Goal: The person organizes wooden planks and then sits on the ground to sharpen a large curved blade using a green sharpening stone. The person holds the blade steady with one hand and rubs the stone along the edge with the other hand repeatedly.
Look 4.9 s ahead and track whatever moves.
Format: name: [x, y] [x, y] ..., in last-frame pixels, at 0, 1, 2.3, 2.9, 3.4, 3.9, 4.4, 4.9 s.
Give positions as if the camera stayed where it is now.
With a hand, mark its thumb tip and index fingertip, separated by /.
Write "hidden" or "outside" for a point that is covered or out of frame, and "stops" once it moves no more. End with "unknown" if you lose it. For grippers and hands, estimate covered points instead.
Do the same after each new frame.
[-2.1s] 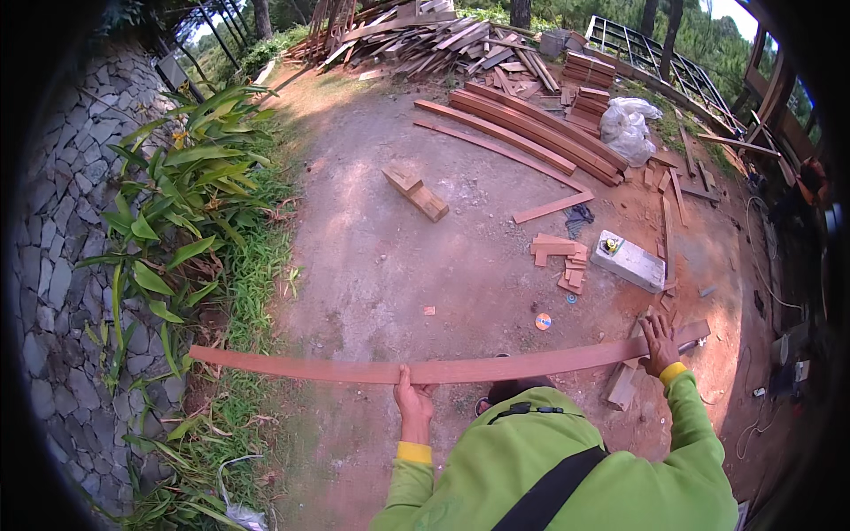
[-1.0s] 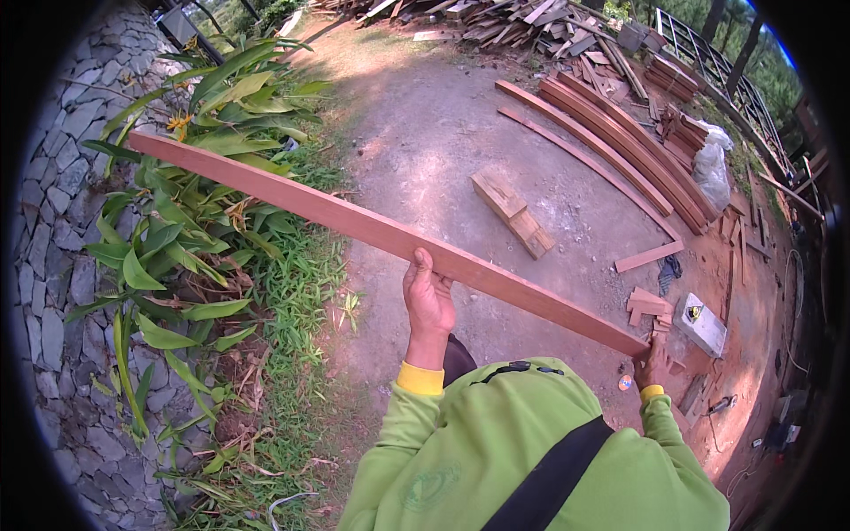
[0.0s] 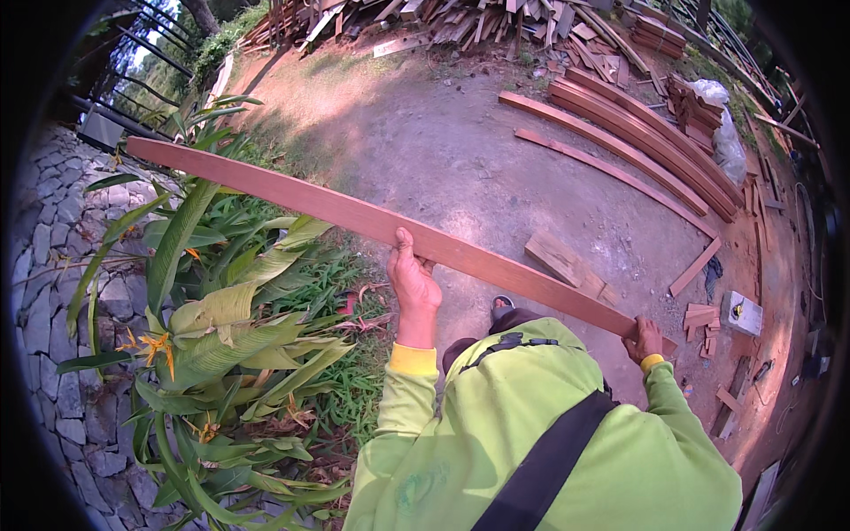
long narrow reddish plank: [420, 239] [368, 69] outside outside outside outside stops
left hand: [397, 233]/[410, 228] [376, 92]/[386, 99] [435, 4]/[440, 8] [490, 8]/[493, 14] [508, 8]/[510, 14] outside/[507, 4] [468, 25]/[466, 31] [459, 36]/[457, 42]
right hand: [628, 344]/[639, 321] [554, 273]/[582, 252] [454, 114]/[475, 117] [485, 75]/[502, 76] [497, 49]/[512, 51] [506, 28]/[517, 31] [515, 12]/[525, 16] [517, 6]/[525, 10]

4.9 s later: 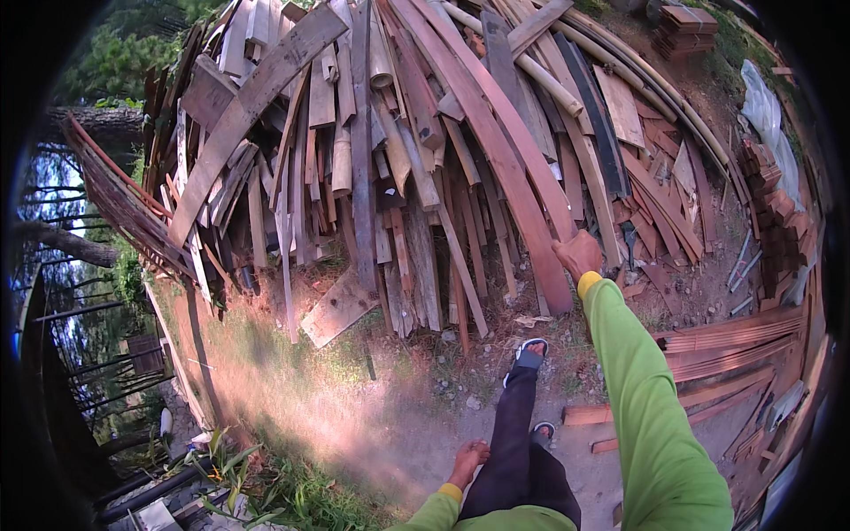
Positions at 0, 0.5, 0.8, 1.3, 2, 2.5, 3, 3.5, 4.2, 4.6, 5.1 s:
long narrow reddish plank: [502, 109] [527, 151] [536, 164] [528, 138] stops
left hand: [483, 443]/[483, 441] [481, 434]/[480, 433] [478, 438]/[477, 436] [488, 429]/[487, 427] [560, 431]/[566, 434] [624, 491]/[628, 494] [626, 522]/[635, 515] [563, 502]/[568, 493] [554, 509]/[562, 490] [533, 494]/[543, 472] [542, 493]/[547, 476]
right hand: [559, 245]/[579, 242] [556, 243]/[574, 235] [562, 221]/[568, 219] [592, 351]/[596, 347] [580, 428]/[580, 412] [630, 509]/[642, 485] outside/[643, 510] [611, 515]/[615, 502] [613, 519]/[624, 507] outside/[650, 522] outside

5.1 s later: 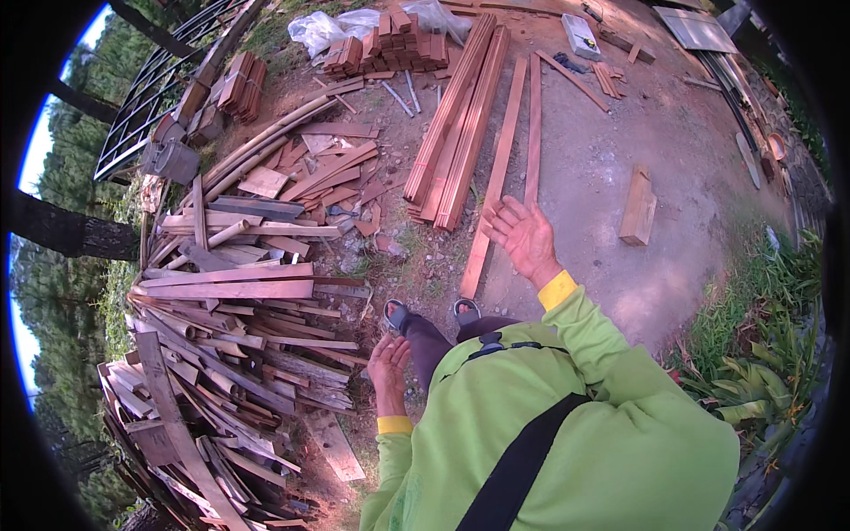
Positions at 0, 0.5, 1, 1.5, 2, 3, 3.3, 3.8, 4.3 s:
long wide reddish plank: [226, 291] [226, 291] [226, 291] [238, 289] [218, 309] [255, 310] [273, 305] [322, 313] [502, 322]
left hand: [391, 346]/[389, 338] [365, 348]/[376, 344] [317, 316]/[330, 317] [298, 299]/[309, 299] [308, 327]/[324, 317] [266, 327]/[284, 301] [305, 308]/[311, 301] [282, 309]/[302, 290] [425, 314]/[429, 314]
right hand: [531, 202]/[501, 201] [489, 243]/[475, 259] [492, 298]/[499, 303] [482, 324]/[490, 329] [390, 286]/[394, 282] [448, 326]/[420, 295] [495, 327]/[472, 293] [610, 332]/[602, 316] [641, 333]/[642, 332]

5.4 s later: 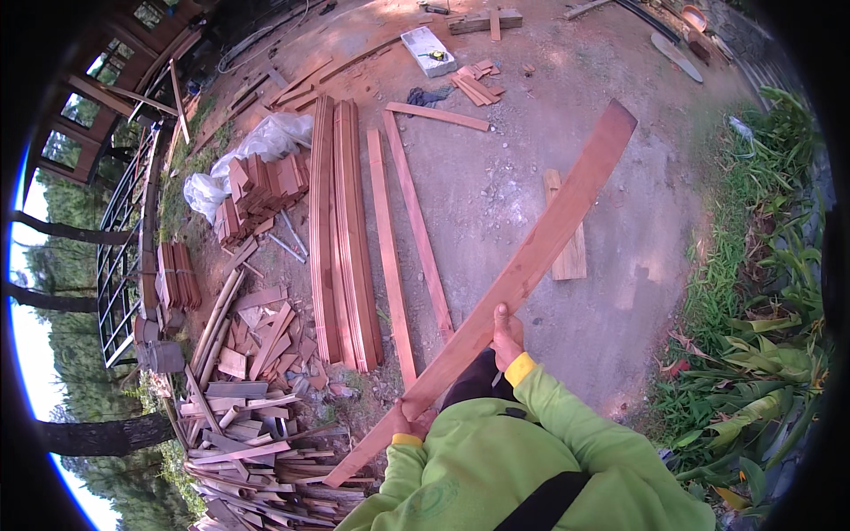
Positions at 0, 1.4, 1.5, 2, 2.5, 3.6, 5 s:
long wide reddish plank: [481, 329] [453, 239] [448, 238] [462, 213] [493, 196] [541, 199] [499, 233]
left hand: [399, 402]/[419, 408] [475, 225]/[439, 228] [469, 215]/[433, 219] [480, 165]/[445, 173] [504, 146]/[475, 156] [498, 152]/[479, 158] [473, 245]/[464, 244]
right hand: [501, 306]/[488, 312] [572, 196]/[577, 197] [561, 176]/[565, 174] [553, 125]/[555, 125] [547, 97]/[550, 98] [531, 65]/[532, 64] [498, 106]/[493, 109]

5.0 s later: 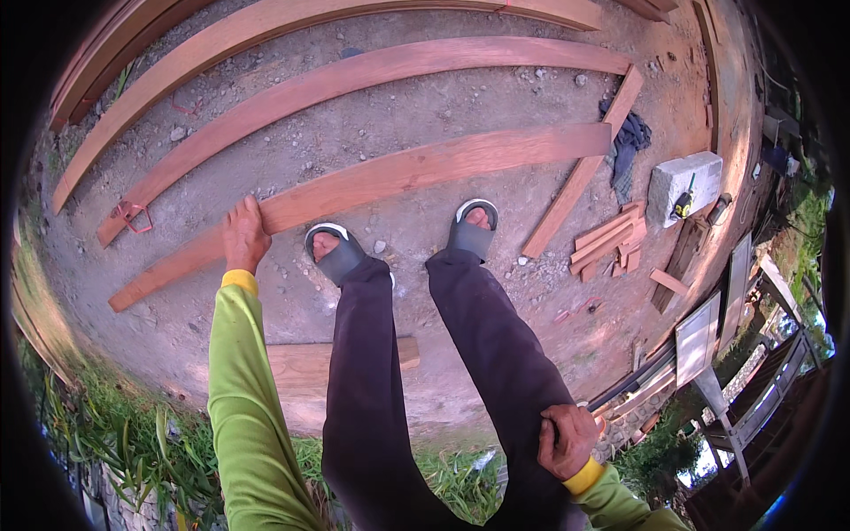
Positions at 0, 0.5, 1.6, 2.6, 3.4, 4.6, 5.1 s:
long wide reddish plank: [359, 183] [354, 146] stops
notched light wooden block: [319, 366] [309, 364] [389, 344] [524, 299] stops
left hand: [254, 227]/[253, 208] [295, 353]/[283, 387] [393, 345]/[370, 366] [302, 347]/[280, 349] [240, 254]/[222, 240] [347, 163]/[337, 167] [330, 166]/[329, 174]
right hand: [549, 424]/[549, 415] [569, 410]/[565, 401] [569, 343]/[563, 329] [597, 284]/[595, 266] [592, 356]/[614, 340] [545, 259]/[511, 251] unknown

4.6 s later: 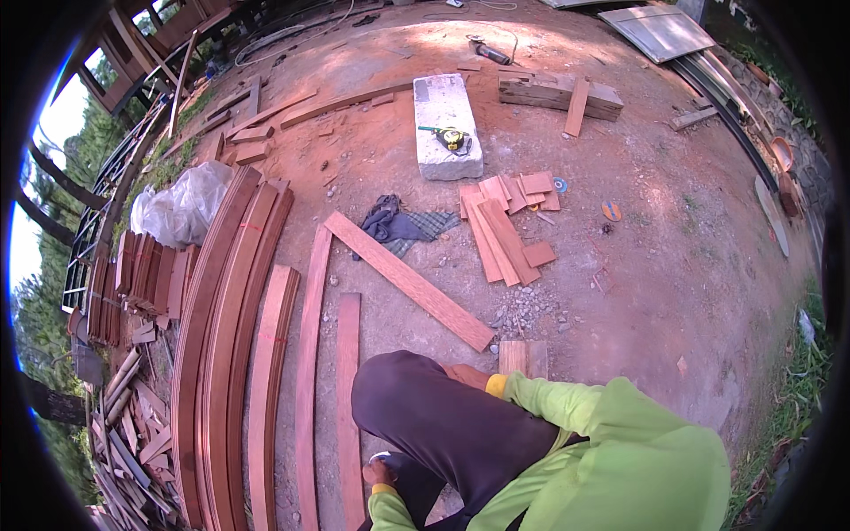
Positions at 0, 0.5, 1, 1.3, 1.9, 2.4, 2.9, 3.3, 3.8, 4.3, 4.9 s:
yellow and black tape measure: [453, 139] [453, 139] [453, 139] [453, 139] [453, 139] [453, 139] [453, 139] [453, 139] [438, 175] [408, 280] [421, 302]
left hand: [373, 451]/[377, 456] [378, 459]/[385, 461] [381, 458]/[381, 459] [366, 460]/[372, 460] [224, 427]/[225, 428] [237, 438]/[234, 437] [253, 422]/[247, 420] [268, 430]/[266, 430] [274, 421]/[276, 424] [275, 407]/[277, 410] [278, 415]/[282, 417]

